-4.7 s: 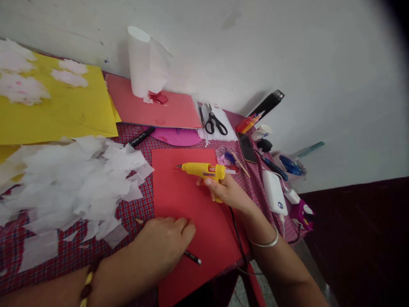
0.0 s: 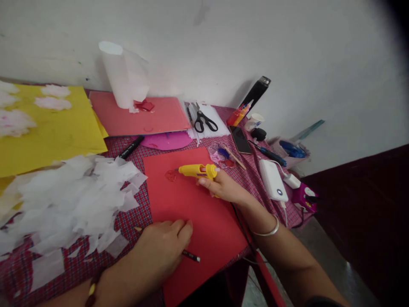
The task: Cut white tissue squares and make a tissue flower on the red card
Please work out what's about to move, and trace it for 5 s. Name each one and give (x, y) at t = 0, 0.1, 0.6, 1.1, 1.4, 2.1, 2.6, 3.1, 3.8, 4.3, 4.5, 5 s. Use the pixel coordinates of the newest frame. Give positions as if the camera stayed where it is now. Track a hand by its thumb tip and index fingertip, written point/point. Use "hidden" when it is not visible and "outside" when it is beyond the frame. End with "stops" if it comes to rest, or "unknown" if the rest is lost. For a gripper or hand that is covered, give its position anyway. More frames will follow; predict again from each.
yellow hot glue gun: (200, 171) (200, 172) (291, 154) (271, 166) (273, 164) (278, 167) stops
dark pencil with white eraser: (187, 254) (186, 255) (177, 240) (176, 238) (181, 244) outside (199, 163) (176, 138) (176, 142) stops
thin wooden brush stick: (234, 158) (234, 158) (234, 158) (234, 158) (234, 158) (234, 158) (234, 158) (234, 158) (235, 151) (237, 136) (201, 149) (193, 167)
left hand: (178, 238)/(190, 227) (176, 238)/(190, 227) (175, 230)/(183, 218) (175, 227)/(183, 219) (178, 234)/(186, 226) outside/(217, 248) (140, 210)/(144, 200) (136, 202)/(138, 197) (128, 202)/(131, 197) (34, 169)/(39, 164) (103, 163)/(107, 164) (139, 182)/(134, 182)
right hand: (197, 180)/(193, 182) (197, 180)/(196, 185) (286, 160)/(270, 165) (268, 173)/(276, 166) (268, 168)/(274, 167) outside (198, 160)/(193, 156) (174, 139)/(170, 136) (242, 161)/(238, 157) (240, 145)/(239, 138) (217, 131)/(215, 139) (204, 148)/(204, 156)

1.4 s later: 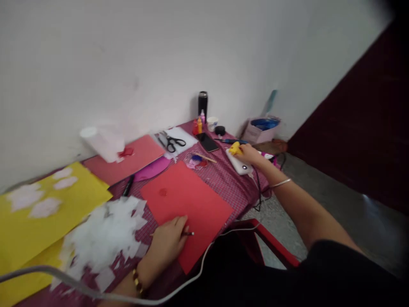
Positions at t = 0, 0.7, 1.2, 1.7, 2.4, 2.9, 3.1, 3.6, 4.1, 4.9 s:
dark pencil with white eraser: (185, 234) (176, 265) (179, 175) (157, 166) (158, 169) stops
thin wooden brush stick: (206, 158) (206, 158) (206, 158) (206, 158) (203, 154) (187, 150) (171, 167) (174, 181) (167, 170) (166, 167)
small white tissue square: hidden hidden hidden hidden hidden hidden hidden hidden (146, 190) (155, 184)
left hand: (181, 229)/(187, 221) (181, 240)/(182, 214) (148, 222)/(150, 217) (144, 220)/(145, 217) (139, 221)/(140, 218) (81, 222)/(81, 220) (115, 204)/(117, 204) (143, 208)/(140, 210) (148, 193)/(144, 196) (158, 186)/(152, 188)
right hand: (232, 155)/(238, 151) (172, 259)/(164, 262) (177, 174)/(173, 173) (156, 167)/(153, 166) (211, 159)/(208, 157) (191, 154)/(191, 150) (176, 152)/(178, 157) (175, 165)/(177, 170) (177, 160)/(176, 164) (171, 175)/(173, 171)

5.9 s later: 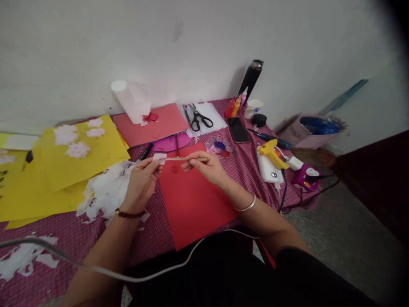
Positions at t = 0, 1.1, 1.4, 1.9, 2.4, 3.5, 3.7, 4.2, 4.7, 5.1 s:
thin wooden brush stick: (181, 159) (187, 148) (190, 156) (191, 150) (188, 150) (177, 150) (178, 149) (180, 141) (190, 156) (192, 155)
small white tissue square: (160, 159) (167, 150) (171, 152) (176, 154) (174, 161) stops
left hand: (161, 160)/(158, 161) (170, 149)/(168, 150) (178, 167)/(178, 163) (168, 169)/(170, 167) (191, 199)/(196, 195) (192, 199)/(196, 197) (192, 200)/(196, 196) (192, 199)/(196, 196) (171, 188)/(173, 188) (148, 170)/(143, 169)
right hand: (189, 161)/(185, 161) (199, 145)/(200, 144) (196, 148)/(198, 152) (196, 143)/(194, 147) (185, 142)/(187, 150) (169, 149)/(176, 153) (169, 150)/(175, 154) (170, 141)/(177, 145) (191, 147)/(192, 154) (190, 148)/(190, 154)

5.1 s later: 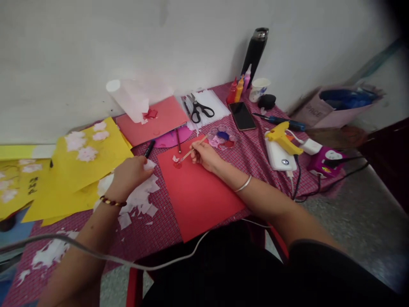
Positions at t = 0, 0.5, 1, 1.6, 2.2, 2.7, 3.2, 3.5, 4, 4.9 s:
thin wooden brush stick: (193, 149) (194, 149) (194, 142) (184, 153) (181, 154) (187, 150) (196, 141) (196, 141) (186, 144) (186, 142)
small white tissue square: (150, 165) (148, 165) (149, 156) (161, 159) (156, 165) (172, 159) (183, 154) (185, 156) (181, 161) (177, 161)
left hand: (152, 168)/(147, 167) (146, 168)/(145, 168) (151, 158)/(147, 157) (168, 163)/(167, 160) (161, 162)/(159, 160) (174, 160)/(177, 156) unknown
right hand: (191, 142)/(191, 148) (191, 143)/(191, 148) (192, 135)/(190, 141) (181, 151)/(178, 156) (181, 148)/(181, 151) (188, 140)/(186, 144) (195, 137)/(193, 142) (193, 137)/(194, 142) (182, 147)/(181, 150) (181, 145)/(182, 150)

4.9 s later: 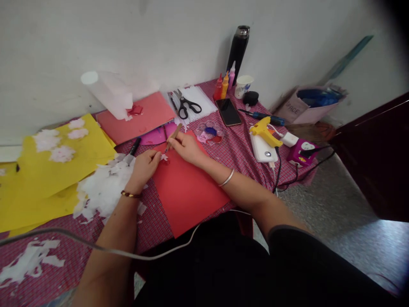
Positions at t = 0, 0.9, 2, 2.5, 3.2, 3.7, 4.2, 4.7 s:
thin wooden brush stick: (173, 138) (178, 138) (181, 138) (181, 140) (176, 145) (177, 146) (177, 145) (180, 141)
small white tissue square: hidden hidden hidden (129, 158) (149, 154) (152, 154) (151, 154) (155, 151)
left hand: (160, 153)/(158, 162) (157, 155)/(158, 159) (153, 156)/(156, 157) (128, 156)/(126, 160) (154, 155)/(153, 155) (155, 156)/(154, 156) (150, 155)/(149, 151) (154, 155)/(152, 153)
right hand: (168, 142)/(169, 146) (171, 139)/(172, 145) (175, 134)/(176, 140) (174, 137)/(177, 142) (167, 149)/(164, 154) (167, 149)/(163, 152) (168, 147)/(166, 148) (166, 141)/(169, 143)

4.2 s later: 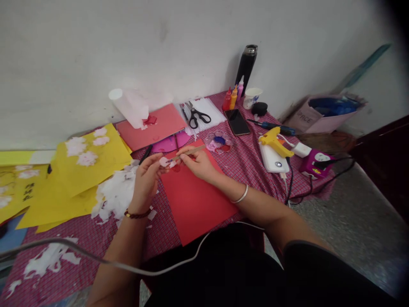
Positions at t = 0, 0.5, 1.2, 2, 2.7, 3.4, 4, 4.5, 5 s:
thin wooden brush stick: (188, 153) (191, 149) (191, 148) (185, 149) (187, 144) (188, 150) (184, 149) stops
small white tissue square: (164, 161) (167, 159) (181, 157) (178, 163) (176, 163) stops
left hand: (163, 162)/(162, 158) (167, 162)/(165, 160) (174, 161)/(174, 159) (171, 164)/(171, 167) (172, 160)/(171, 169) (166, 159)/(163, 166) (170, 160)/(165, 163) (167, 161)/(165, 164) (167, 161)/(165, 164)
right hand: (180, 155)/(177, 156) (179, 149)/(181, 151) (186, 143)/(190, 147) (180, 153)/(181, 155) (180, 147)/(181, 152) (182, 150)/(183, 154) (176, 153)/(177, 156) (178, 151)/(178, 154) (176, 156)/(174, 158)

